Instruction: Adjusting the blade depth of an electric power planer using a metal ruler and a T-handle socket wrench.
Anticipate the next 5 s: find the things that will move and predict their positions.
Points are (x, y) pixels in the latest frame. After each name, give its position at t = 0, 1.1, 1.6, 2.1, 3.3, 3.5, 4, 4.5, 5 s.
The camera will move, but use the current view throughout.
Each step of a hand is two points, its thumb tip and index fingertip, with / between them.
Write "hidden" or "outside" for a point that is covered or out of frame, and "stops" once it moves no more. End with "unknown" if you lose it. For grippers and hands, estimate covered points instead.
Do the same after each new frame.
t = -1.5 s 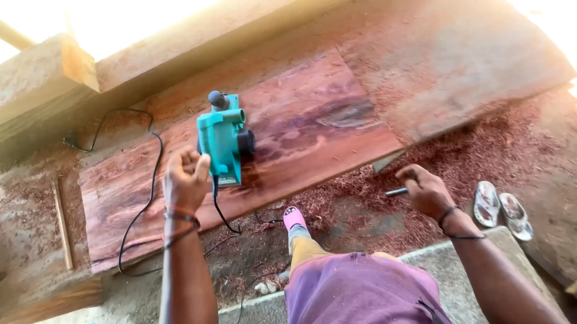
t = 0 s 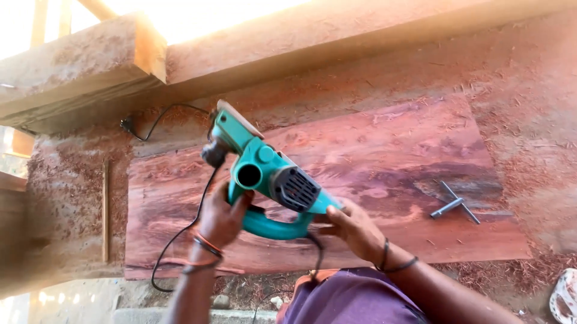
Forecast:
teal electric power planer: (270, 176) (281, 191) (294, 204) (285, 195) (189, 285) (165, 307) stops
left hand: (249, 192)/(241, 187) (279, 219)/(278, 210) unknown
right hand: (330, 210)/(315, 202) (329, 193)/(339, 172) (341, 199)/(352, 177) (331, 192)/(343, 170) unknown

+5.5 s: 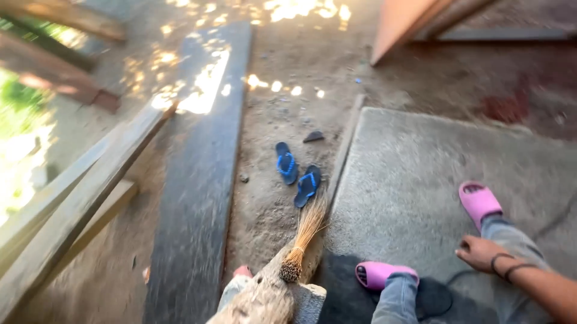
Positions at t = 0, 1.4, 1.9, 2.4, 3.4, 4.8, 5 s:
metal try square ruler: hidden hidden hidden (442, 146) outside hidden hidden
right hand: (453, 251)/(460, 245) (399, 282)/(404, 278) (426, 285)/(430, 283) outside outside outside outside

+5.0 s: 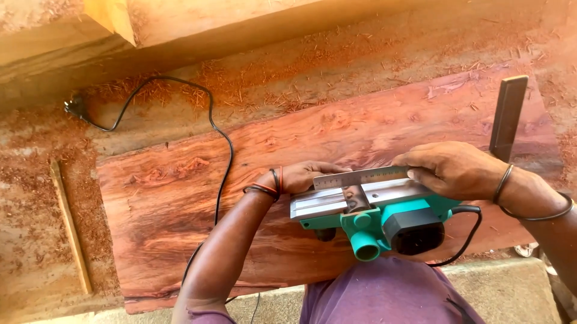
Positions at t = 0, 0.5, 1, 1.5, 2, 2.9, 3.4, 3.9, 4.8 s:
teal electric power planer: (377, 216) (373, 217) (378, 218) (378, 215) (376, 211) (371, 208) stops
metal try square ruler: (388, 173) (385, 173) (386, 173) (382, 170) (380, 166) (378, 164) stops
left hand: (335, 179)/(349, 175) (329, 181)/(342, 177) (331, 174)/(348, 175) (324, 161)/(340, 173) (326, 154)/(344, 171) (326, 154)/(333, 160) (323, 152)/(339, 168) stops
right hand: (411, 176)/(395, 162) (410, 178)/(392, 163) (407, 176)/(392, 164) (405, 171)/(391, 161) (406, 166)/(391, 156) (403, 164)/(386, 155) stops

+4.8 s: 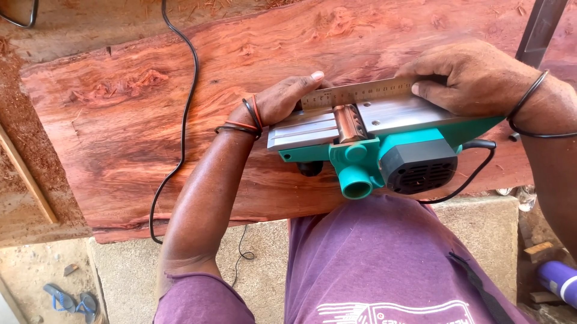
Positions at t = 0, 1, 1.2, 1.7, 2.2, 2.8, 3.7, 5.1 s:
left hand: (320, 75)/(336, 96) (320, 76)/(321, 105) (320, 75)/(321, 107) (318, 74)/(328, 98) (317, 74)/(330, 94) (286, 63)/(326, 65) (289, 72)/(326, 57) (279, 65)/(326, 59)

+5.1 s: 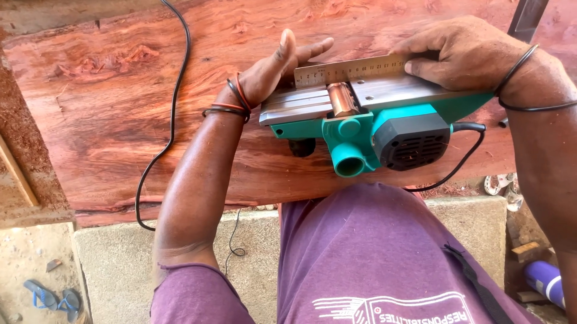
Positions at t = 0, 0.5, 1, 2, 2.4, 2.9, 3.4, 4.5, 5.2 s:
teal electric power planer: (365, 121) (366, 120) (366, 120) (366, 122) (366, 122) (366, 121) (369, 123) (445, 141) (417, 149)
T-handle socket wrench: (503, 123) (503, 123) (503, 123) (503, 123) (503, 123) (503, 123) (503, 123) hidden (552, 145)
metal try square ruler: (377, 67) (377, 65) (378, 65) (378, 67) (377, 66) (379, 65) (381, 68) (444, 33) (460, 38)
left hand: (283, 37)/(328, 41) (224, 32)/(288, 24) (286, 34)/(335, 50) (293, 51)/(332, 49) (295, 51)/(332, 51) (295, 53)/(331, 50) (300, 54)/(334, 51) (383, 154)/(373, 118) (368, 173)/(351, 78)
right hand: (412, 68)/(399, 56) (413, 65)/(397, 50) (414, 66)/(400, 52) (412, 67)/(398, 53) (412, 67)/(398, 52) (413, 66)/(400, 51) (414, 70)/(399, 55) (454, 40)/(444, 21) (559, 126)/(575, 129)

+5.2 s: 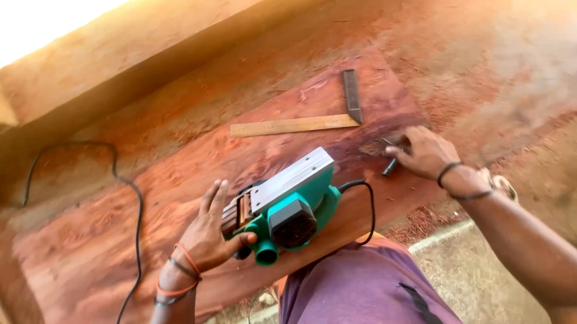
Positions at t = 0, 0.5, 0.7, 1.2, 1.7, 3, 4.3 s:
teal electric power planer: (284, 207) (283, 202) (280, 200) (240, 205) (232, 202) (225, 195) (243, 199)
T-handle socket wrench: (392, 162) (385, 147) (381, 125) (218, 156) (233, 171) (229, 174) (230, 183)
left hand: (252, 237)/(220, 182) (258, 233)/(245, 206) (257, 230)/(239, 202) (234, 224)/(224, 202) (228, 220)/(219, 199) (224, 218)/(214, 203) (234, 224)/(220, 209)
right hand: (388, 149)/(404, 145) (389, 133)/(399, 131) (391, 110)/(401, 107) (230, 149)/(235, 139) (237, 166)/(245, 156) (230, 170)/(238, 164) (232, 189)/(238, 173)

